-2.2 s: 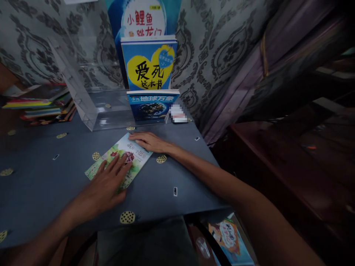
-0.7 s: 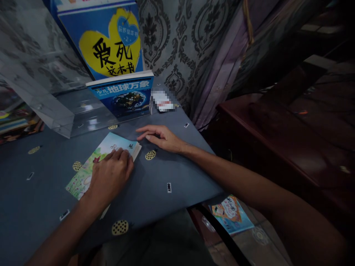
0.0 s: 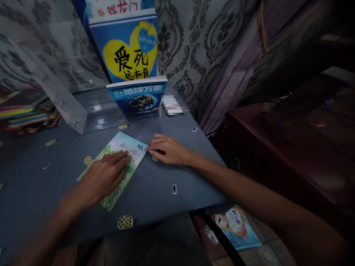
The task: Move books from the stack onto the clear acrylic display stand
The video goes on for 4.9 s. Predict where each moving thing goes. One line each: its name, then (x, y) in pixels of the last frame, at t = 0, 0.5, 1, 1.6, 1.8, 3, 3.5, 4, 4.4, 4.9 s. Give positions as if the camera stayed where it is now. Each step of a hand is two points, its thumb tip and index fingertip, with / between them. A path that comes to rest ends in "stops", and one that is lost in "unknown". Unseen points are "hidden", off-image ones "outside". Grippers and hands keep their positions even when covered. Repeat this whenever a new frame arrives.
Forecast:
light green book with girl on cover: (113, 170) (112, 164) (113, 162) (113, 162) (112, 163) (113, 166) (110, 164) (113, 165) (117, 163) (137, 153)
left hand: (125, 168)/(132, 158) (118, 193)/(123, 169) (123, 190)/(126, 171) (121, 190)/(126, 171) (122, 188)/(127, 171) (104, 157)/(102, 143) (95, 151)/(97, 145) (99, 155)/(99, 143) (100, 150)/(105, 143) (121, 140)/(123, 133)
right hand: (149, 151)/(144, 154) (136, 141)/(132, 135) (135, 156)/(125, 155) (132, 175)/(125, 174) (129, 188)/(127, 189) (130, 203)/(123, 158) (125, 180)/(122, 154) (127, 159)/(124, 142) (128, 152)/(127, 146) (144, 133)/(148, 138)

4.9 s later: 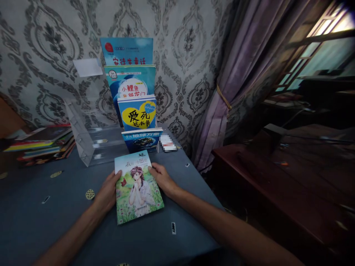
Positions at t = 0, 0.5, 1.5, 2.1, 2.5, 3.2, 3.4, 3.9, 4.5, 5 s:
light green book with girl on cover: (138, 185) (144, 177) (146, 160) (143, 142) (141, 141) (142, 141) (143, 141) (143, 141) stops
left hand: (124, 173)/(126, 166) (134, 164)/(134, 159) (138, 150)/(136, 147) (135, 137)/(133, 135) (132, 143)/(131, 144) (132, 145)/(131, 146) (132, 145)/(131, 146) (132, 145)/(132, 146) (132, 145)/(132, 146) (133, 150)/(131, 150)
right hand: (145, 167)/(148, 171) (155, 161)/(156, 167) (156, 148)/(157, 154) (157, 137)/(156, 141) (153, 144)/(156, 146) (154, 148)/(159, 152) stops

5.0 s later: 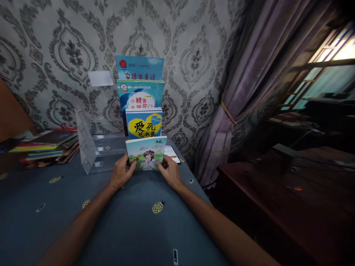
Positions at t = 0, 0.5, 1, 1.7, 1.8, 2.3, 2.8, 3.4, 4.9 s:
light green book with girl on cover: (146, 154) (147, 155) (148, 145) (145, 132) (145, 134) (147, 141) (146, 147) stops
left hand: (135, 161)/(133, 160) (135, 163)/(132, 164) (133, 152)/(130, 153) (133, 140)/(130, 140) (134, 141)/(131, 142) (134, 145)/(131, 148) (133, 149)/(128, 150) (132, 147)/(128, 148) (129, 146)/(127, 148)
right hand: (157, 161)/(162, 165) (158, 162)/(162, 166) (157, 154)/(162, 159) (157, 141)/(159, 145) (157, 142)/(159, 147) (155, 145)/(159, 148) (156, 146)/(159, 143) (158, 144)/(159, 143) (158, 145)/(159, 138)

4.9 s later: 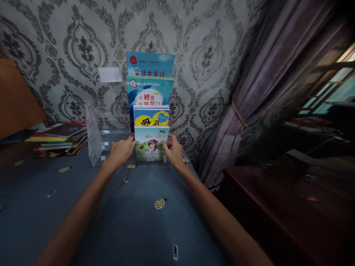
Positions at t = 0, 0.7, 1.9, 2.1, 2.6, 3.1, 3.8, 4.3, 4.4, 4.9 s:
brown book with white barcode label: (63, 130) (63, 130) (63, 130) (63, 130) (61, 131) (64, 131) (61, 141) (61, 155) (61, 161) (65, 193)
left hand: (134, 142)/(132, 144) (135, 144)/(133, 145) (133, 147)/(133, 147) (115, 138)/(116, 143) (67, 138)/(59, 131) (76, 138)/(74, 134) (46, 165)/(58, 153) (47, 175)/(62, 161) (43, 186)/(60, 169) (34, 226)/(60, 202)
right hand: (164, 143)/(165, 136) (165, 141)/(168, 134) (173, 133)/(172, 131) (174, 132)/(170, 130) (116, 202)/(122, 206) (119, 200)/(124, 206) (118, 199)/(124, 206) (117, 199)/(123, 205) stops

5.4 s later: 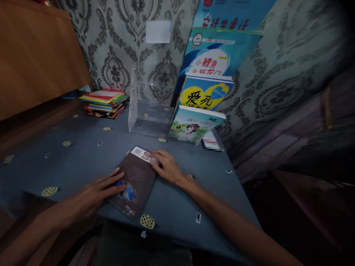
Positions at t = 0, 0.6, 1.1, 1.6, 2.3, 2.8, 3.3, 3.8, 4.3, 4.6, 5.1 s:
brown book with white barcode label: (132, 180) (161, 176) (169, 178) (170, 177) (170, 176) (168, 173) (168, 177) (158, 167) (161, 160) (165, 159) (167, 158)
right hand: (151, 160)/(148, 157) (188, 184)/(182, 186) (156, 178)/(154, 163) (185, 181)/(181, 166) (183, 201)/(180, 181) (182, 187)/(177, 178) (186, 191)/(177, 181) (169, 180)/(163, 165) (189, 145)/(178, 146) (191, 146)/(180, 149) (194, 146)/(183, 155)

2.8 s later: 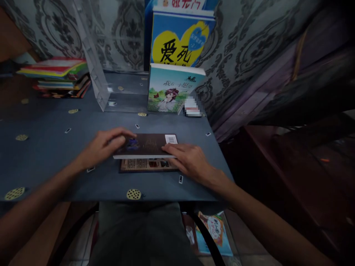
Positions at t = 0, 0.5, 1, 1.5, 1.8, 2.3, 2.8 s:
brown book with white barcode label: (147, 148) (148, 152) (138, 145) (136, 137) (141, 135) (143, 133) (138, 137)
left hand: (128, 139)/(134, 140) (125, 130)/(129, 133) (121, 142)/(122, 138) (150, 149)/(148, 137) (155, 143)/(151, 136) stops
right hand: (165, 158)/(159, 151) (168, 160)/(160, 154) (152, 154)/(146, 141) (168, 115)/(157, 119) (171, 116)/(160, 122) (173, 116)/(163, 128) (165, 141)/(160, 138)

